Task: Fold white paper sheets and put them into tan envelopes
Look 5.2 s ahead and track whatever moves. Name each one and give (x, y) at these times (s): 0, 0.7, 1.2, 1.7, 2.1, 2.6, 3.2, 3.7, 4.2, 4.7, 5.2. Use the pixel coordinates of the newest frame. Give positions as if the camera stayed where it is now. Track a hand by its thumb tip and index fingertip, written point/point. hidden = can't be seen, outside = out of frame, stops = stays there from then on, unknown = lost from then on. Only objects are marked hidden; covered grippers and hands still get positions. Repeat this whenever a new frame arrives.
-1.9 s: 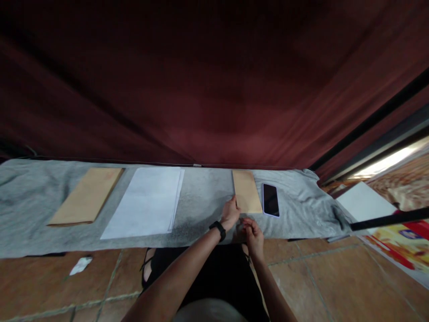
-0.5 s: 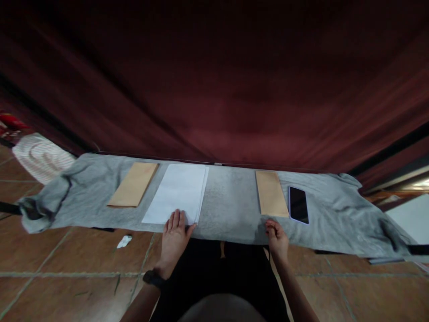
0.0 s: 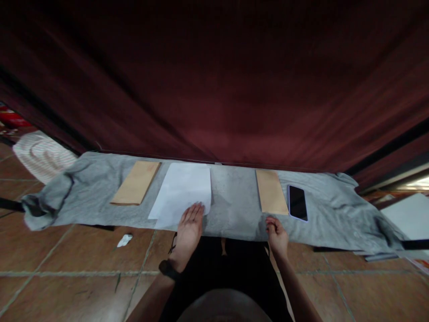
white paper sheet: (186, 193) (229, 201) (231, 200) (231, 196) stops
left hand: (197, 220)/(204, 208) (244, 232)/(252, 224) (245, 235)/(252, 226) (237, 225)/(243, 216) (231, 218)/(234, 206) (227, 211)/(223, 198) (228, 203)/(225, 191) (225, 190)/(221, 181) (226, 182)/(224, 174) (215, 215)/(222, 203) (214, 226)/(223, 215)
right hand: (270, 225)/(267, 222) (268, 222)/(265, 218) (260, 216)/(254, 211) (247, 214)/(240, 206) (240, 209)/(236, 200) (233, 211)/(234, 199) (237, 203)/(238, 193) (235, 189)/(237, 181) (233, 181)/(234, 174) (240, 206)/(238, 195) (245, 232)/(241, 215)

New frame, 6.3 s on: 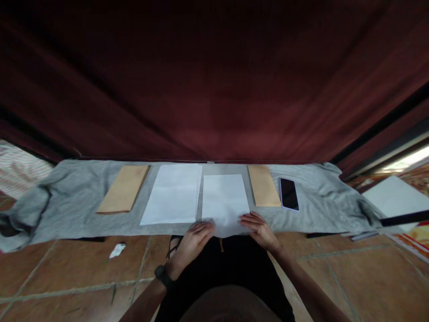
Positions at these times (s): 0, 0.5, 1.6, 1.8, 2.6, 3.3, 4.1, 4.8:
left hand: (210, 234)/(216, 230) (208, 224)/(213, 221) (207, 210)/(204, 216) (206, 209)/(204, 213) (204, 208)/(203, 213) (204, 206)/(201, 207) (204, 204)/(204, 209) (204, 201)/(203, 204)
right hand: (250, 230)/(238, 223) (247, 223)/(243, 220) (245, 207)/(246, 211) (244, 207)/(246, 210) (243, 202)/(244, 206) (245, 201)/(245, 208) stops

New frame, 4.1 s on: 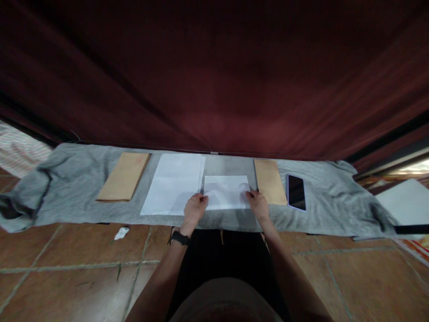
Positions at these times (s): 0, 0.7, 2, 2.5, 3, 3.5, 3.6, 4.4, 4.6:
left hand: (205, 197)/(205, 202) (206, 195)/(204, 197) (205, 196)/(204, 197) (205, 195)/(204, 197) (205, 194)/(203, 195) (206, 193)/(204, 190) (216, 192)/(215, 187) (225, 195)/(226, 182) (224, 193)/(224, 181)
right hand: (247, 194)/(248, 198) (248, 194)/(247, 200) (247, 193)/(249, 195) (247, 192)/(250, 192) (235, 196)/(237, 186) (231, 200)/(233, 188) (231, 200)/(233, 188) (223, 188)/(222, 179) (226, 188)/(227, 178)

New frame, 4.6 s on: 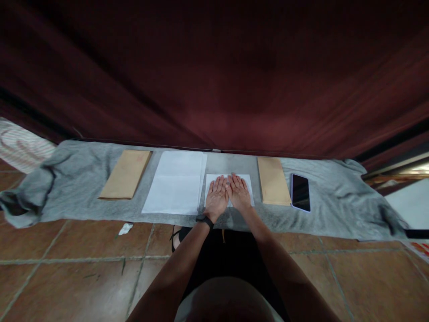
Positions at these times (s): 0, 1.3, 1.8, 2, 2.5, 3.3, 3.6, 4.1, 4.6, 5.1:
left hand: (226, 192)/(226, 180) (226, 202)/(223, 188) (226, 202)/(224, 188) (226, 201)/(224, 188) (231, 195)/(230, 183) (222, 195)/(217, 184) stops
right hand: (228, 187)/(229, 177) (237, 189)/(244, 179) (230, 191)/(230, 180) (234, 189)/(236, 178) (236, 189)/(239, 177) (236, 188)/(240, 177) (229, 190)/(229, 180) (236, 185)/(239, 175) (233, 191)/(236, 180) (239, 190)/(243, 180)

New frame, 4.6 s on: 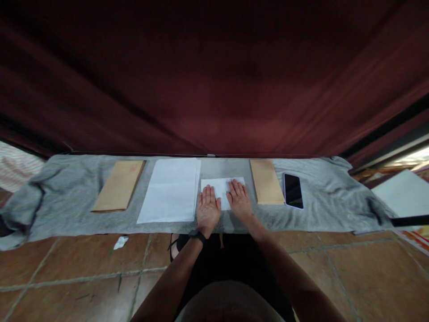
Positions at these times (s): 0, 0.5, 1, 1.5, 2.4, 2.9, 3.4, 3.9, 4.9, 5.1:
left hand: (218, 200)/(212, 188) (220, 200)/(213, 188) (220, 200)/(213, 188) (220, 200)/(216, 190) (215, 200)/(216, 193) (218, 203)/(219, 195) (238, 195)/(237, 185) (234, 190)/(233, 180) (228, 226)/(231, 212) (228, 226)/(230, 214)
right hand: (229, 194)/(230, 183) (234, 193)/(238, 182) (230, 181)/(230, 176) (233, 182)/(231, 181) (243, 203)/(241, 204) (243, 209)/(243, 199) (241, 210)/(239, 205) (241, 210)/(238, 205) (243, 208)/(239, 202) (224, 205)/(220, 198)

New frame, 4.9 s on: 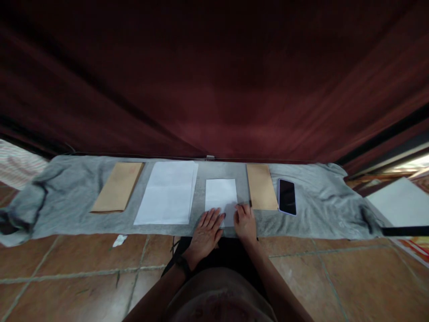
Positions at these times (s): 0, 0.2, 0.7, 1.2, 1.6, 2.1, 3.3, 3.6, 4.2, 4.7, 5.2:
left hand: (221, 230)/(225, 216) (222, 230)/(224, 218) (222, 230)/(225, 217) (222, 230)/(225, 216) (222, 230)/(224, 217) (227, 215)/(226, 202) (215, 209)/(215, 198) (221, 228)/(225, 215) (222, 229)/(227, 216) (217, 232)/(217, 214) (216, 230)/(217, 214)
right hand: (236, 213)/(233, 207) (218, 210)/(214, 202) (221, 193)/(221, 183) (225, 186)/(228, 177) (225, 214)/(222, 203) (230, 221)/(229, 207) (229, 221)/(230, 207) (230, 221)/(229, 207) (226, 225)/(227, 210) (234, 227)/(235, 211) (227, 228)/(226, 212)

